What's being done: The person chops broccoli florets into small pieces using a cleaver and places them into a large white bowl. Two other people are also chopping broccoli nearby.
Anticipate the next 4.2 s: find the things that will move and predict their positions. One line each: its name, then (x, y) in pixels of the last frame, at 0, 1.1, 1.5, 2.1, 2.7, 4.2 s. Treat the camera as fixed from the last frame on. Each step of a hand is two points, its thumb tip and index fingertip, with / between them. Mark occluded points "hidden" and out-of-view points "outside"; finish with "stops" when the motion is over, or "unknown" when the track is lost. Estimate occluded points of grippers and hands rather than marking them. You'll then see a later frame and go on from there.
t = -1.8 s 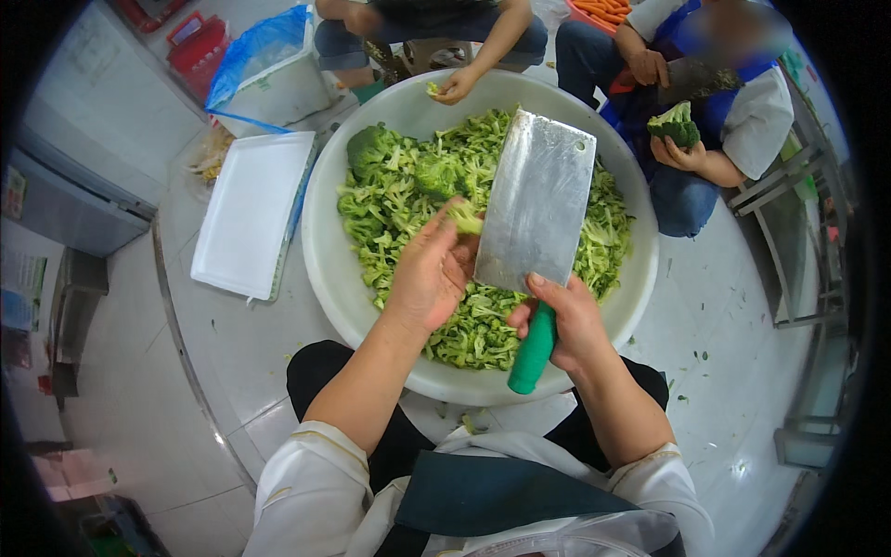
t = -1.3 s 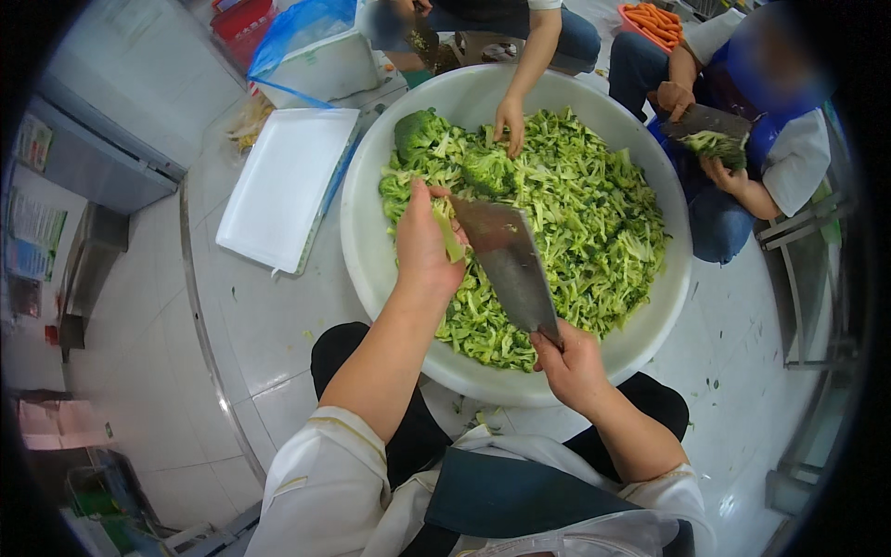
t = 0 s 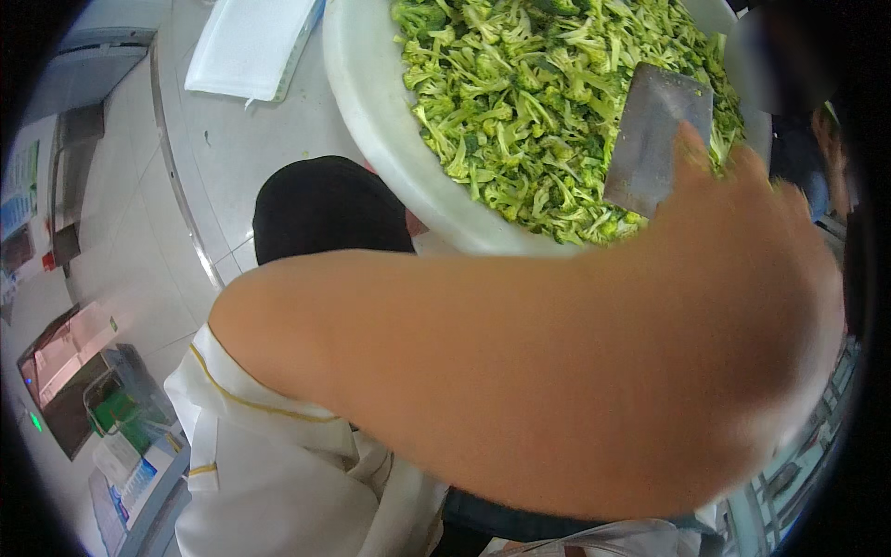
cleaver with green handle: (654, 146) (650, 167) (644, 159) (576, 116) (567, 115) (547, 202)
left hand: (610, 282)/(611, 233) (390, 5)/(394, 2) outside outside outside outside
right hand: (662, 199)/(653, 196) (657, 198)/(647, 197) (640, 210)/(630, 197) (602, 229)/(607, 195) (581, 227)/(583, 229) (547, 221)/(550, 232)

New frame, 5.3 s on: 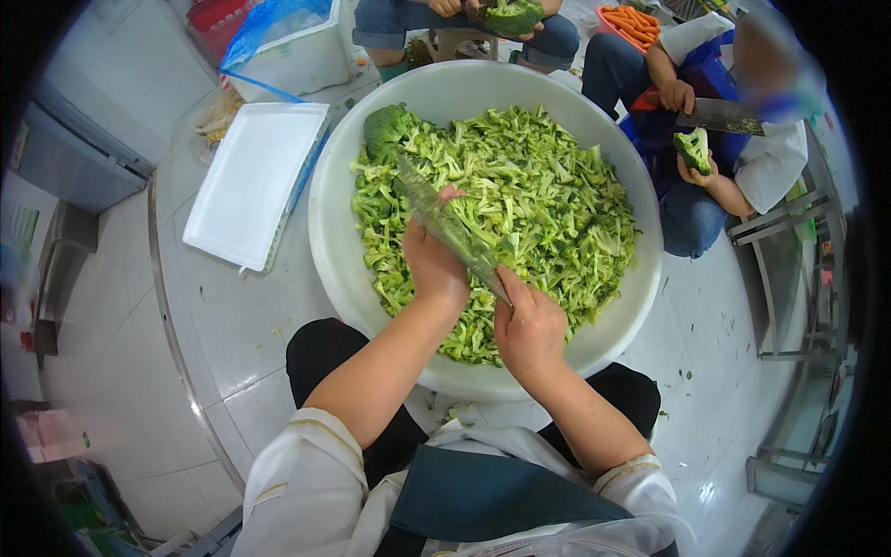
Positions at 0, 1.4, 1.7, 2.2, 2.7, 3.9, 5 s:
cleaver with green handle: (459, 240) (496, 254) (499, 234) (508, 334) (486, 350) (488, 359) (488, 363)
light green broccoli floret: (437, 223) (452, 221) (479, 252) hidden hidden hidden hidden
left hand: (432, 210)/(450, 200) (425, 192)/(450, 199) (458, 208)/(460, 197) (373, 176)/(364, 184) (360, 207)/(357, 196) (513, 283)/(511, 271) (411, 189)/(418, 179)
right hand: (504, 299)/(498, 268) (496, 326)/(497, 330) (503, 304)/(505, 307) (504, 343)/(506, 350) (487, 367)/(491, 373) (482, 380)/(485, 380) (480, 369)/(481, 372)

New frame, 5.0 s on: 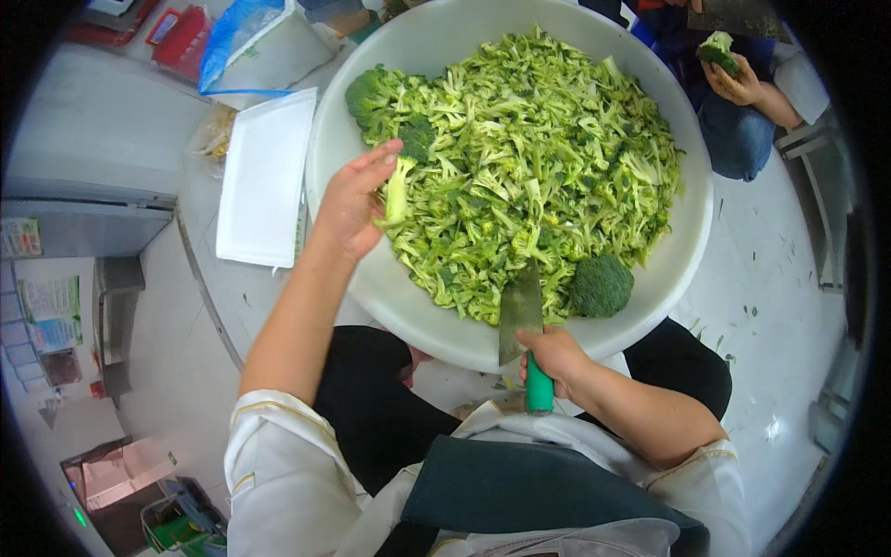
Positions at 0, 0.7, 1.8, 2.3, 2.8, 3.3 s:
cleaver with green handle: (523, 331) (478, 256) (522, 318) (514, 314) stops
long-stemmed broccoli floret: (397, 188) (412, 212) hidden hidden hidden hidden
large broccoli chunk: hidden hidden hidden (406, 205) (404, 206) (442, 170)
left hand: (389, 161)/(398, 146) (384, 175)/(397, 167) (408, 188)/(392, 183) (449, 251)/(437, 242) (416, 194)/(402, 180) (438, 161)/(427, 135)
right hand: (515, 341)/(518, 342) (516, 333)/(518, 333) (521, 345)/(524, 344) (514, 350)/(517, 345) (512, 355)/(516, 349) (501, 355)/(508, 347)

